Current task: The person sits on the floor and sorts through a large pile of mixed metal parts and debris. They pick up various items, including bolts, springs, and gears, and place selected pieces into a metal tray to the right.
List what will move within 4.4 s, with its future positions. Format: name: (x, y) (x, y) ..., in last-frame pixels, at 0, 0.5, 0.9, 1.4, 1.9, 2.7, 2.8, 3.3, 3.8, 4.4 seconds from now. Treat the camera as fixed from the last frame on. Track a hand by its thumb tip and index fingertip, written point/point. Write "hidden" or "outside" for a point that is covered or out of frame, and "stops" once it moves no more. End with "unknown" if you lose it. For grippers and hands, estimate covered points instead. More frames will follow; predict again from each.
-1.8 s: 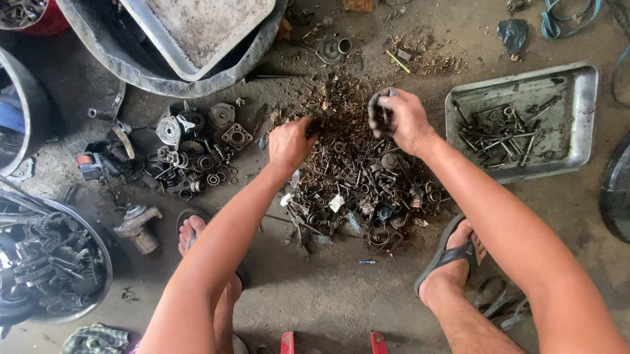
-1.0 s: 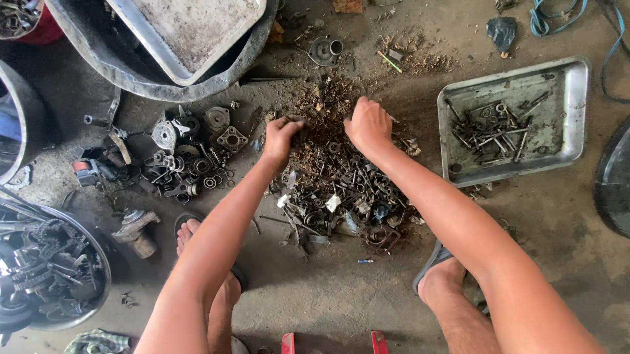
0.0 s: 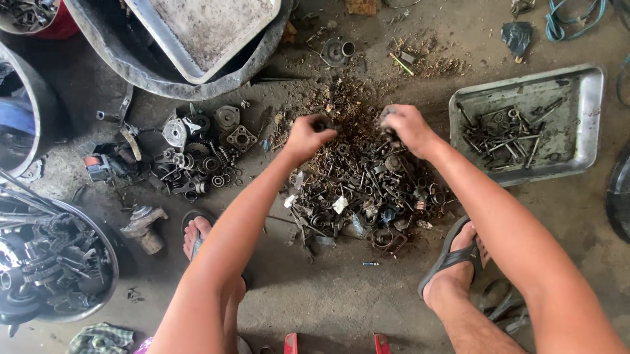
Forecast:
short metal sleeve: hidden hidden hidden hidden hidden hidden hidden (404, 173) (389, 198) (385, 219)
handful of small fasteners: (388, 131) (397, 121) (380, 111) (408, 128) (410, 154) hidden hidden hidden hidden hidden
left hand: (336, 136)/(331, 130) (314, 125)/(305, 111) (329, 106)/(317, 104) (326, 113)/(317, 106) (325, 108)/(326, 122) (391, 117)/(397, 111) (394, 114)/(396, 108) (401, 183)/(400, 150) (378, 198)/(380, 185) (392, 205)/(396, 192)
right hand: (384, 119)/(381, 124) (390, 113)/(384, 100) (372, 97)/(372, 90) (399, 116)/(405, 93) (403, 140)/(404, 136) (458, 145)/(468, 135) (447, 151)/(452, 141) (409, 185)/(420, 164) (392, 209)/(398, 198) (380, 221)/(387, 208)

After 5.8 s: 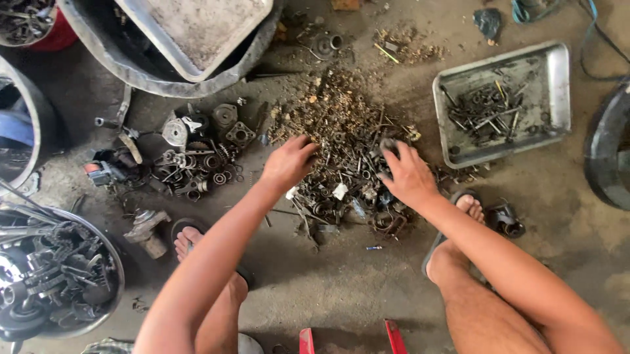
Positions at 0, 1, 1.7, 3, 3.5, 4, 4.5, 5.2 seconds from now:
metal lever with tubular end: hidden hidden hidden (381, 160) (367, 148) (358, 157) (349, 158) (369, 153)
left hand: (314, 159)/(315, 150) (381, 154)/(384, 149) (329, 150)/(321, 146) (349, 171)/(362, 165) (322, 182)/(332, 176) (359, 175)/(353, 154) (365, 177)/(343, 160) (371, 172)/(352, 146)
right hand: (381, 173)/(384, 148) (397, 124)/(405, 110) (358, 167)/(358, 148) (389, 168)/(388, 152) (377, 153)/(375, 148) (365, 156)/(363, 142) (372, 148)/(367, 144) (379, 150)/(377, 148)

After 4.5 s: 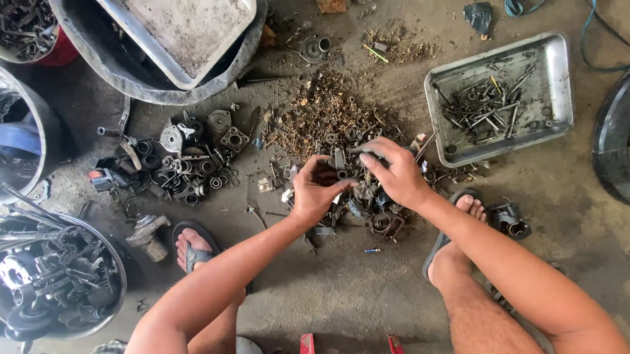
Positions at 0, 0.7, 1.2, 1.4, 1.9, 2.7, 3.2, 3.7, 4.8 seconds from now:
metal lever with tubular end: (341, 165) (359, 160) (357, 171) (348, 179) hidden hidden hidden hidden hidden
bunch of dark bolts: hidden hidden hidden hidden hidden hidden (382, 167) (382, 165) (391, 158)
left hand: (357, 184)/(335, 167) (360, 180)/(342, 153) (357, 188)/(350, 172) (342, 192)/(334, 175) outside (321, 182)/(326, 177) (317, 181)/(314, 167) (332, 195)/(330, 178) (329, 190)/(324, 176)
right hand: (362, 155)/(359, 151) (367, 158)/(365, 155) (366, 178)/(371, 160) (361, 182)/(367, 166) (384, 184)/(382, 179) (391, 162)/(390, 156) (385, 171)/(384, 157) (386, 168)/(387, 156) (379, 159)/(387, 157)

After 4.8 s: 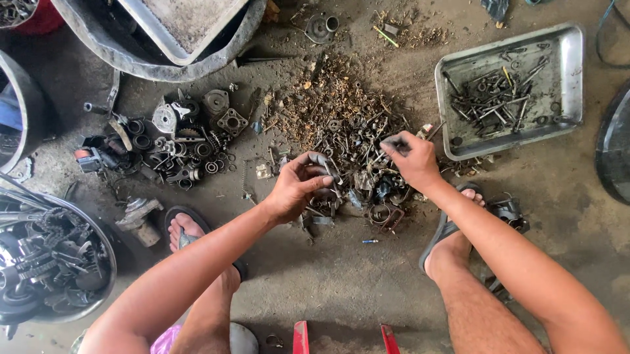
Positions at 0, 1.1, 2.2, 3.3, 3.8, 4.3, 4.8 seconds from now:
small silver bolt: (334, 172) hidden hidden (297, 152) hidden hidden hidden
bunch of dark bolts: (394, 146) (412, 146) (401, 144) (463, 127) hidden hidden hidden
left hand: (331, 177)/(325, 162) (290, 165)/(299, 160) (279, 141)/(284, 140) (288, 154)/(307, 139) (305, 139)/(293, 153) (306, 190)/(311, 177) (294, 177)/(298, 167)
right hand: (381, 146)/(389, 144) (413, 119)/(407, 124) (392, 153)/(402, 150) (497, 117)/(469, 129) (389, 146)/(391, 141) (349, 141)/(348, 141) (371, 155)/(373, 137)

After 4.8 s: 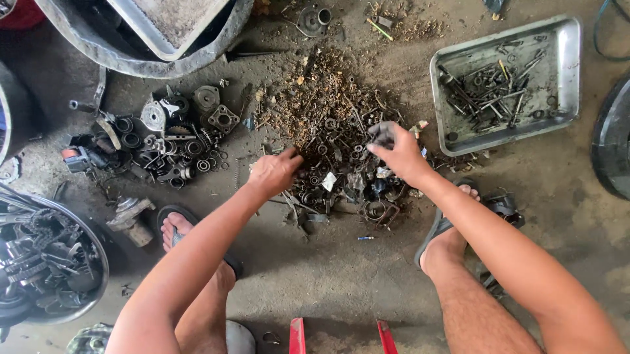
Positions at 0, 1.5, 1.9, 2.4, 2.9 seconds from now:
dark steel bolt: (375, 140) (344, 156) (330, 151) (374, 161) (383, 158)
long thin dark rod: (279, 203) (279, 203) (279, 203) (288, 219) (296, 235)
left hand: (292, 172)/(297, 162) (278, 146)/(279, 144) (317, 162)/(313, 157) (287, 197)/(285, 187) (280, 235)/(276, 225)
right hand: (371, 150)/(373, 131) (350, 162)/(341, 159) (328, 159)/(331, 152) (365, 139)/(363, 151) (378, 159)/(376, 157)

